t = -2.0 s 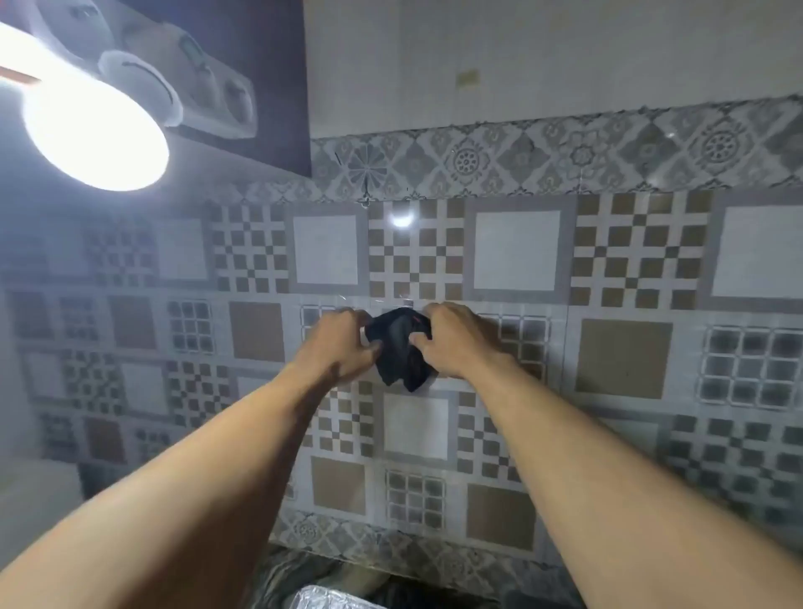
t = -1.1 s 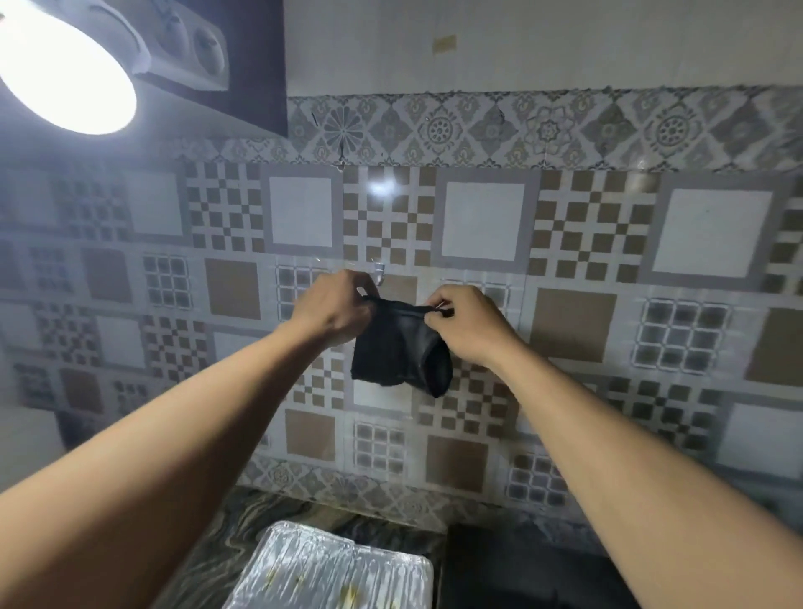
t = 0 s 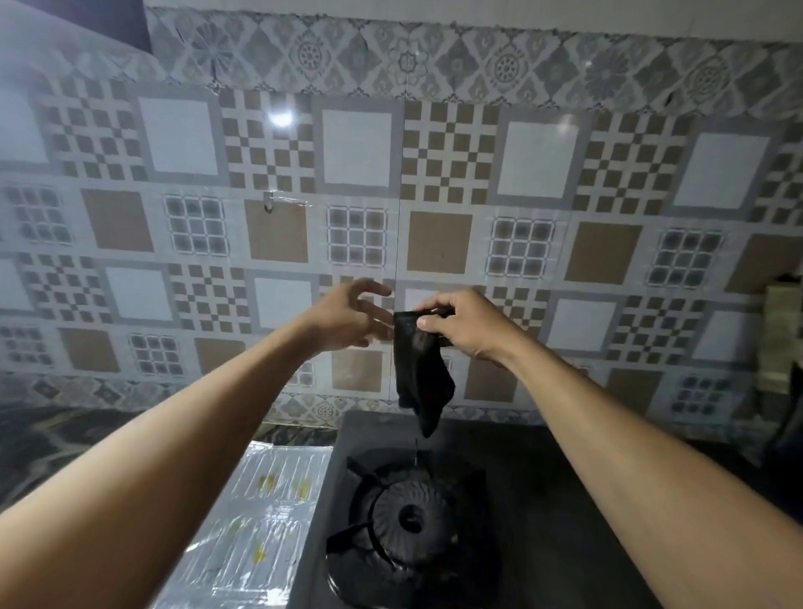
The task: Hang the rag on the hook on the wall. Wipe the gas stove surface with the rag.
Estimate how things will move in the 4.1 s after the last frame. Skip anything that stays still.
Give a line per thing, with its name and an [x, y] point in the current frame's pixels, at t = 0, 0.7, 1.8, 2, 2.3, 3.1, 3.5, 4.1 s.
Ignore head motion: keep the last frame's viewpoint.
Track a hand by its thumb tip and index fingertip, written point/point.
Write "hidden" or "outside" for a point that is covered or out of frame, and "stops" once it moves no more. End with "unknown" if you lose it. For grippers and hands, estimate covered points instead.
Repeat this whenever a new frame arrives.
black and red rag: [422, 369] [365, 424] [364, 431] [394, 423] [430, 426] [474, 427] [495, 434] [529, 437]
left hand: [383, 339]/[391, 301] [349, 439]/[350, 412] [335, 454]/[353, 409] [333, 454]/[352, 409] [358, 429]/[366, 405] [408, 418]/[405, 408] [455, 432]/[445, 413] [462, 445]/[448, 418]
right hand: [421, 320]/[412, 313] [373, 412]/[378, 406] [376, 433]/[354, 416] [399, 424]/[378, 407] [434, 427]/[416, 408] [472, 434]/[469, 408] [500, 441]/[500, 415] [536, 443]/[531, 417]

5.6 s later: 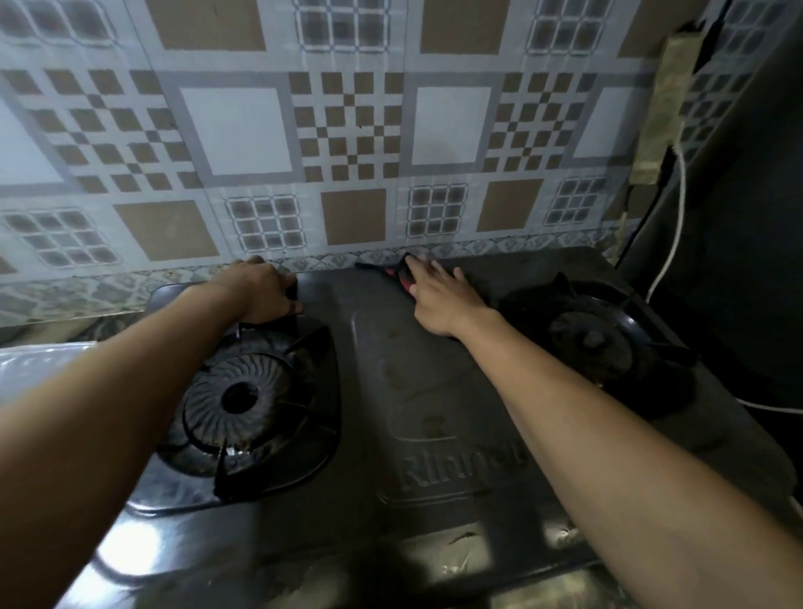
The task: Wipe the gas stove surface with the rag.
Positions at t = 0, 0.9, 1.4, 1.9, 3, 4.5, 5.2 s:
black and red rag: [408, 276] [402, 345] [388, 370] [398, 366] [361, 470] [441, 386] [449, 316]
left hand: [305, 298]/[293, 272] [291, 308]/[289, 276] [290, 312]/[288, 277] [293, 309]/[288, 276] [293, 307]/[289, 277] [405, 301]/[399, 282] [391, 300]/[398, 270]
right hand: [424, 292]/[411, 252] [418, 356]/[405, 315] [404, 384]/[394, 339] [406, 378]/[405, 335] [376, 486]/[370, 425] [446, 399]/[452, 354] [460, 334]/[457, 309]

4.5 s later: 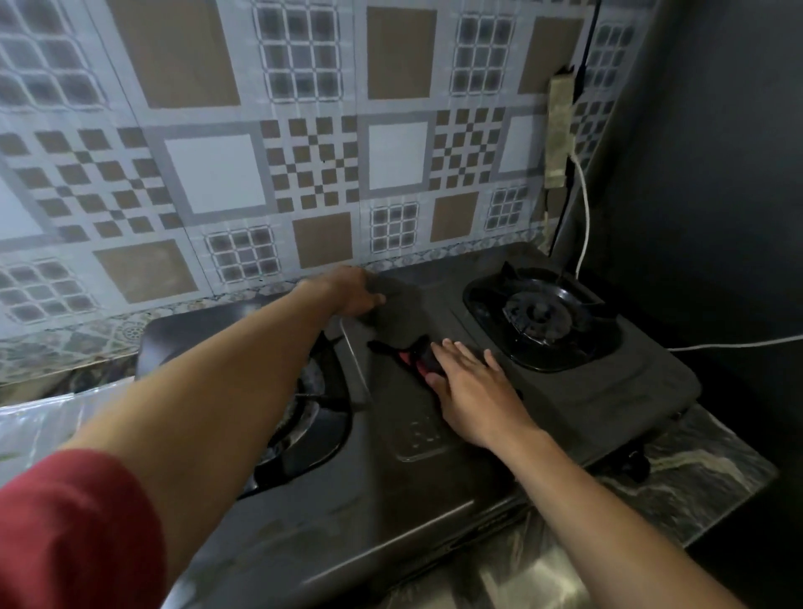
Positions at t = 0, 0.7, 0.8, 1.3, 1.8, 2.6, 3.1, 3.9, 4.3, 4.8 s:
black and red rag: [428, 362] [423, 308] [418, 298] [419, 285] [425, 266] [509, 252] [469, 261] [506, 256] [433, 265] [395, 294]
left hand: [384, 300]/[375, 287] [371, 303]/[372, 278] [369, 305]/[369, 278] [397, 315]/[372, 273] [415, 309]/[389, 272] [419, 312]/[391, 278] [419, 312]/[391, 278] [417, 308]/[385, 274] [381, 328]/[341, 287] [376, 355]/[337, 304]
right hand: [435, 370]/[432, 334] [435, 321]/[428, 301] [424, 308]/[423, 296] [409, 272]/[404, 251] [435, 266]/[415, 255] [526, 252]/[514, 245] [483, 256]/[465, 251] [521, 255]/[504, 249] [448, 264]/[429, 270] [414, 294]/[385, 274]

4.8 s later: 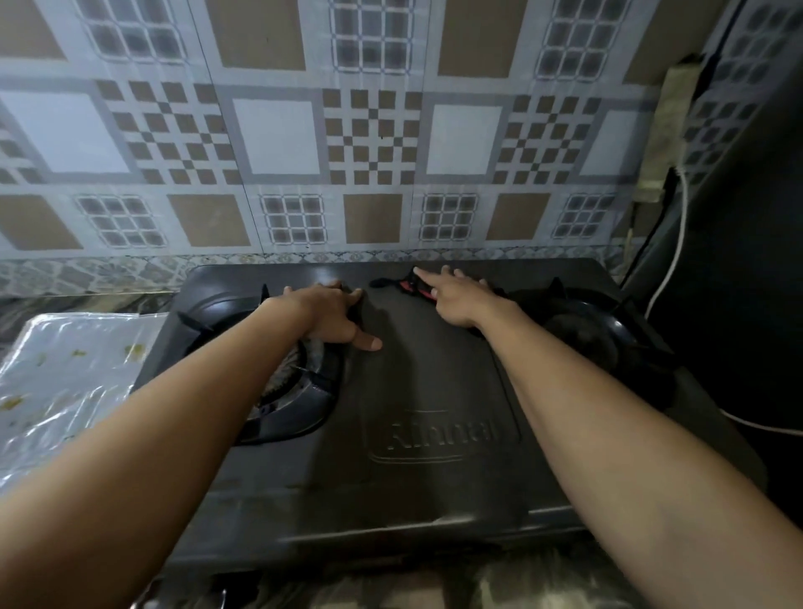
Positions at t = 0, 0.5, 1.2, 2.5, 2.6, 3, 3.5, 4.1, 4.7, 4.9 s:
black and red rag: [423, 288] [420, 341] [453, 378] [528, 445] [517, 447] [479, 474] [650, 446] [565, 463] [506, 494] [614, 456]
left hand: [381, 346]/[361, 286] [356, 356]/[355, 287] [354, 349]/[362, 298] [378, 549]/[363, 414] [377, 549]/[362, 413] [378, 545]/[364, 413] [384, 570]/[366, 415] [375, 542]/[362, 412] stops
right hand: [442, 291]/[419, 264] [439, 355]/[417, 313] [473, 390]/[458, 348] [546, 466]/[536, 409] [532, 469]/[525, 411] [504, 489]/[477, 433] [679, 462]/[657, 417] [590, 492]/[575, 430] [533, 534]/[525, 474] [643, 485]/[631, 442]

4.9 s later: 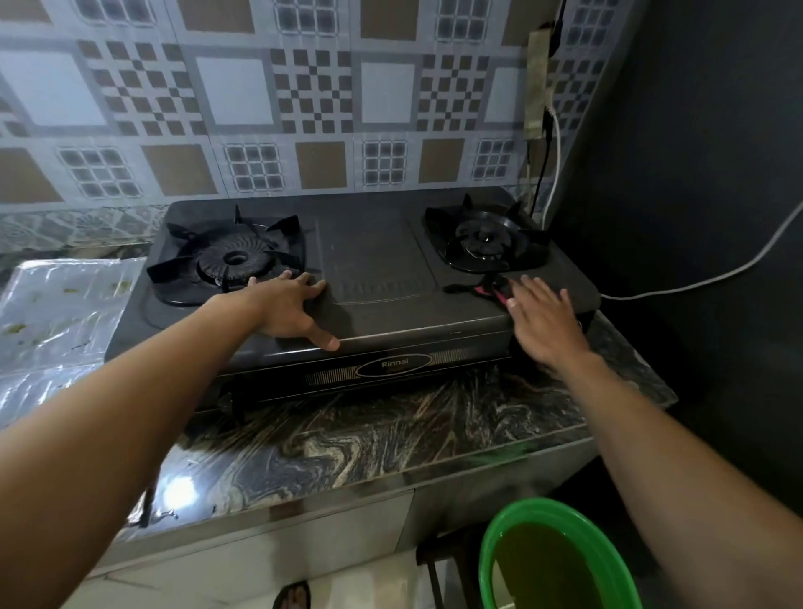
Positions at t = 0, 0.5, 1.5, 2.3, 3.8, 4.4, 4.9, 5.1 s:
black and red rag: [499, 290] [470, 288] [290, 318] [257, 326] [136, 346] [209, 318] [268, 320] [273, 325]
left hand: [338, 344]/[323, 278] [328, 341]/[307, 278] [132, 368]/[132, 303] [120, 374]/[132, 302] [114, 382]/[123, 300] [119, 382]/[126, 301] [169, 359]/[170, 328] [180, 352]/[167, 339]
right hand: [515, 299]/[512, 283] [483, 292]/[476, 273] [293, 320]/[299, 291] [260, 333]/[263, 307] [166, 347]/[137, 337] [216, 326]/[212, 306] [268, 323]/[273, 305] [281, 306]/[271, 303]

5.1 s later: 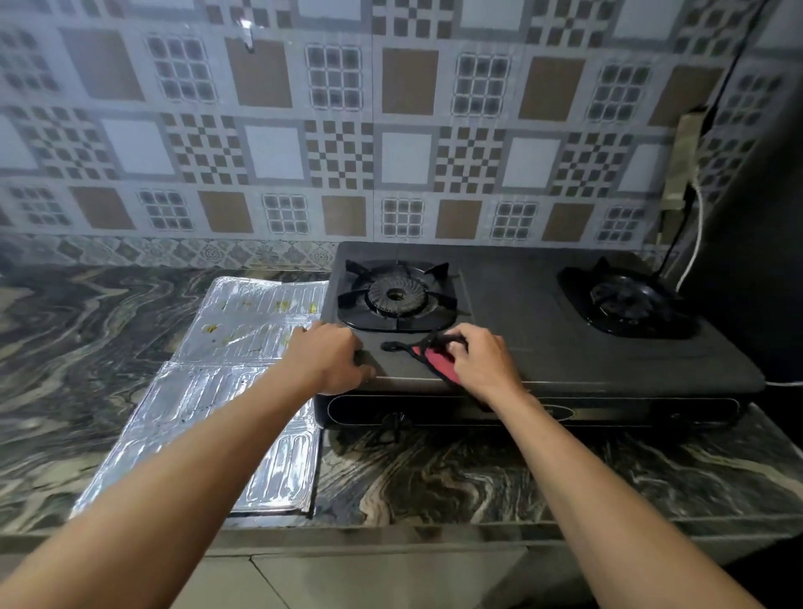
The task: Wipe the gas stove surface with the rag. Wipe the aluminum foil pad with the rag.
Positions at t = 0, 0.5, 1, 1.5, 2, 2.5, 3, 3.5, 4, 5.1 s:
black and red rag: [443, 358] [441, 338] [366, 305] [269, 286] [195, 257] [204, 283] [217, 274] [230, 290] [229, 290] [238, 296]
left hand: [375, 370]/[358, 357] [430, 310]/[417, 319] [347, 264]/[348, 273] [257, 255]/[262, 251] [178, 240]/[196, 230] [176, 264]/[183, 257] [206, 244]/[223, 259] [203, 300]/[214, 278] [207, 310]/[219, 284] [214, 310]/[225, 283]
right hand: [453, 342]/[443, 339] [463, 297]/[453, 296] [381, 280]/[370, 271] [265, 273]/[259, 251] [199, 237]/[199, 231] [220, 254]/[229, 246] [212, 250]/[226, 255] [229, 268]/[231, 262] [226, 299]/[230, 282] [240, 307]/[239, 286]

